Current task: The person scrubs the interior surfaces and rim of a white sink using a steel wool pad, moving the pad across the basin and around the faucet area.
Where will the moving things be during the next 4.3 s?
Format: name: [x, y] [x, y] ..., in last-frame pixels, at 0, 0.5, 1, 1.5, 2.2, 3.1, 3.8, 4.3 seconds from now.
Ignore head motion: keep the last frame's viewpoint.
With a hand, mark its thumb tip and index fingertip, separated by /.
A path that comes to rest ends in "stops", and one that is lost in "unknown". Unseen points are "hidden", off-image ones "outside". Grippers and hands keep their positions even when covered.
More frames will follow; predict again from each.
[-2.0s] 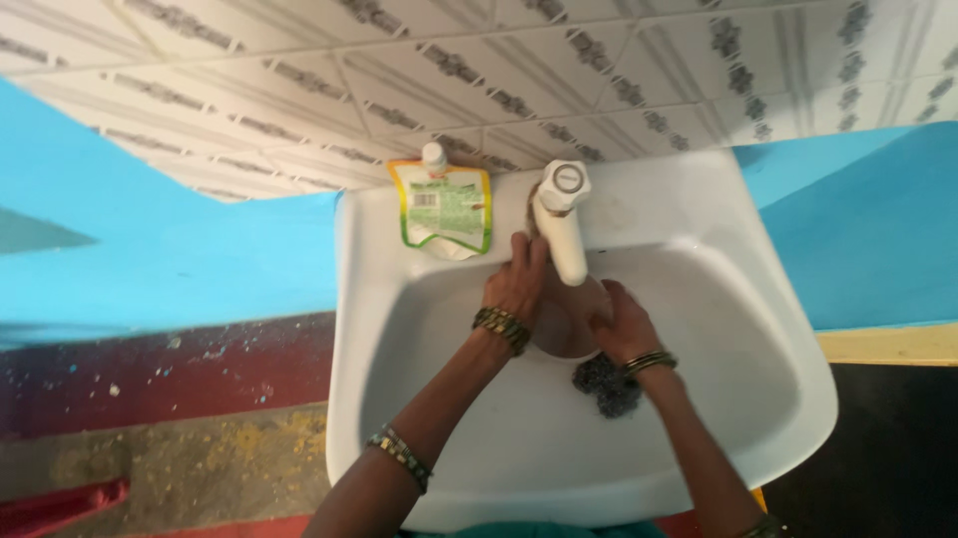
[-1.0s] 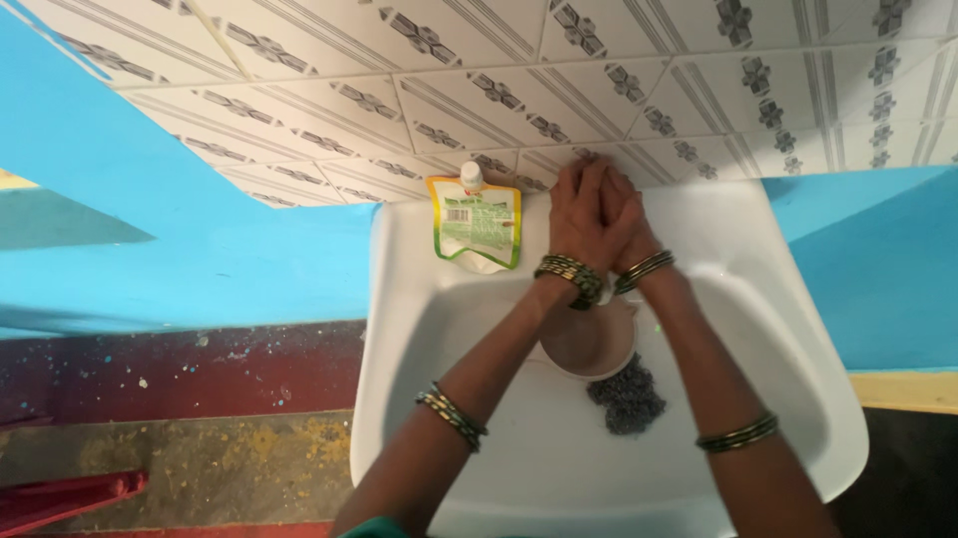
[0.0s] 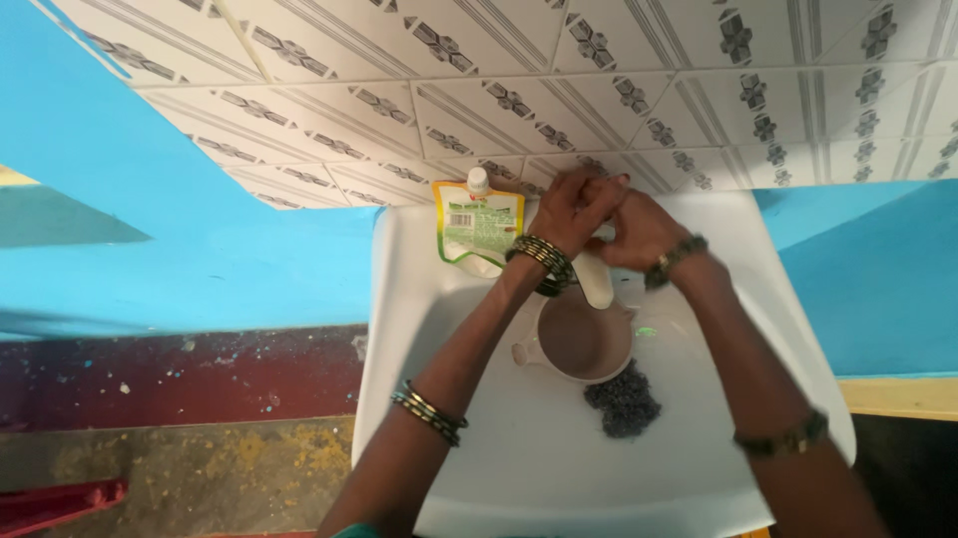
white faucet knob: hidden [605, 209] [588, 212] [586, 205] hidden [594, 215] stops
left hand: [618, 186]/[600, 176] [591, 215]/[606, 184] [580, 201]/[573, 190] [594, 213]/[582, 185] [610, 217]/[591, 182] [579, 242]/[567, 235] [548, 295]/[573, 305] [549, 295]/[574, 310]
right hand: [596, 240]/[583, 203] [599, 223]/[592, 185] [582, 219]/[577, 188] [580, 226]/[589, 188] [600, 225]/[600, 188] [638, 253]/[647, 230] [590, 296]/[579, 290] [588, 301]/[579, 296]

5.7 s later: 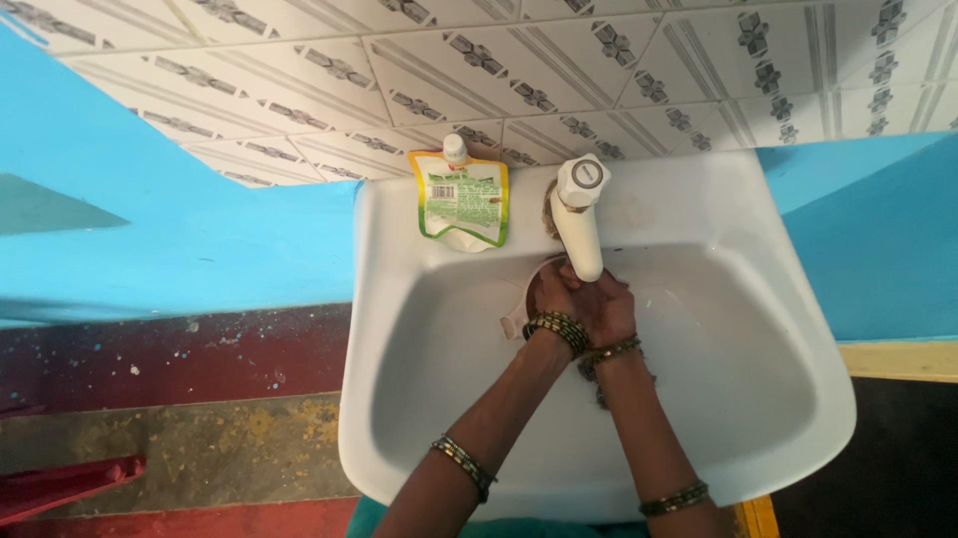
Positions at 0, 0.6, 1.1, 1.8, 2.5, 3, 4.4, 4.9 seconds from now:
left hand: [543, 263]/[570, 277] [605, 170]/[630, 161] [696, 141]/[680, 162] [626, 230]/[640, 189] [614, 234]/[626, 191] [622, 239]/[621, 213] [549, 264]/[556, 257] [551, 248]/[557, 238]
right hand: [593, 269]/[578, 268] [652, 125]/[651, 127] [711, 150]/[681, 141] [664, 206]/[655, 166] [677, 238]/[686, 183] [656, 244]/[651, 200] [590, 258]/[572, 248] [592, 258]/[573, 243]

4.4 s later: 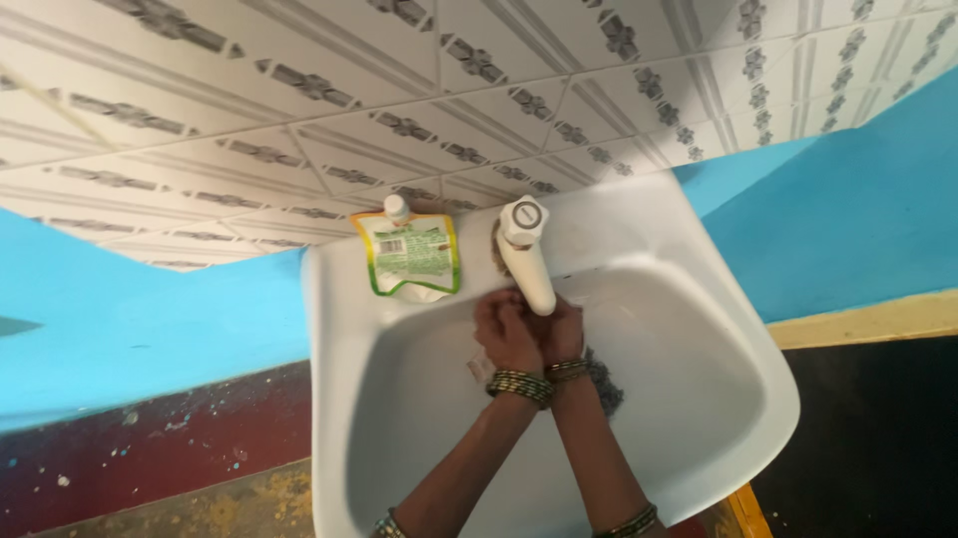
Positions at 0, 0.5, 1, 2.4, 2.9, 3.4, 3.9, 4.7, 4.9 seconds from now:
steel wool pad: [602, 387] [602, 387] [602, 387] [602, 387] [658, 360] [668, 387] [673, 394] hidden hidden
left hand: [507, 303]/[513, 295] [507, 289]/[511, 278] [553, 320]/[553, 298] [599, 336]/[596, 322] [603, 383]/[605, 368] [626, 430]/[622, 409] [647, 417]/[650, 402] [627, 419]/[622, 409] [613, 427]/[608, 424]
right hand: [546, 290]/[527, 283] [547, 292]/[527, 279] [603, 284]/[595, 284] [596, 322]/[590, 303] [662, 387]/[639, 373] [670, 410]/[652, 371] [682, 422]/[677, 407] [569, 468]/[580, 460] [612, 436]/[618, 429]

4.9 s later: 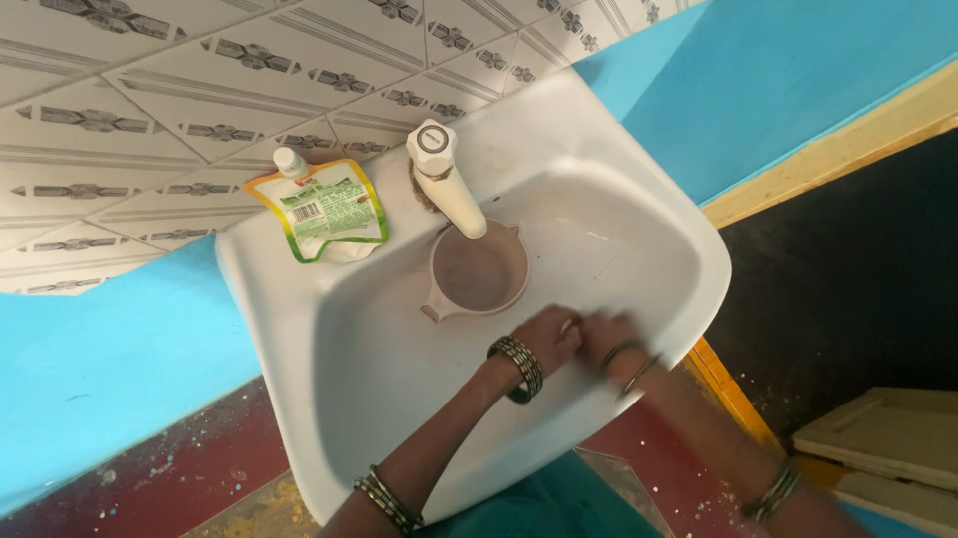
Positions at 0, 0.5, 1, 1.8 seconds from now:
left hand: [574, 334]/[571, 334] [569, 337]/[559, 340] [589, 337]/[578, 338] [665, 282]/[644, 257]
right hand: [579, 346]/[583, 339] [550, 371]/[551, 359] [556, 379]/[560, 366] [664, 280]/[648, 256]

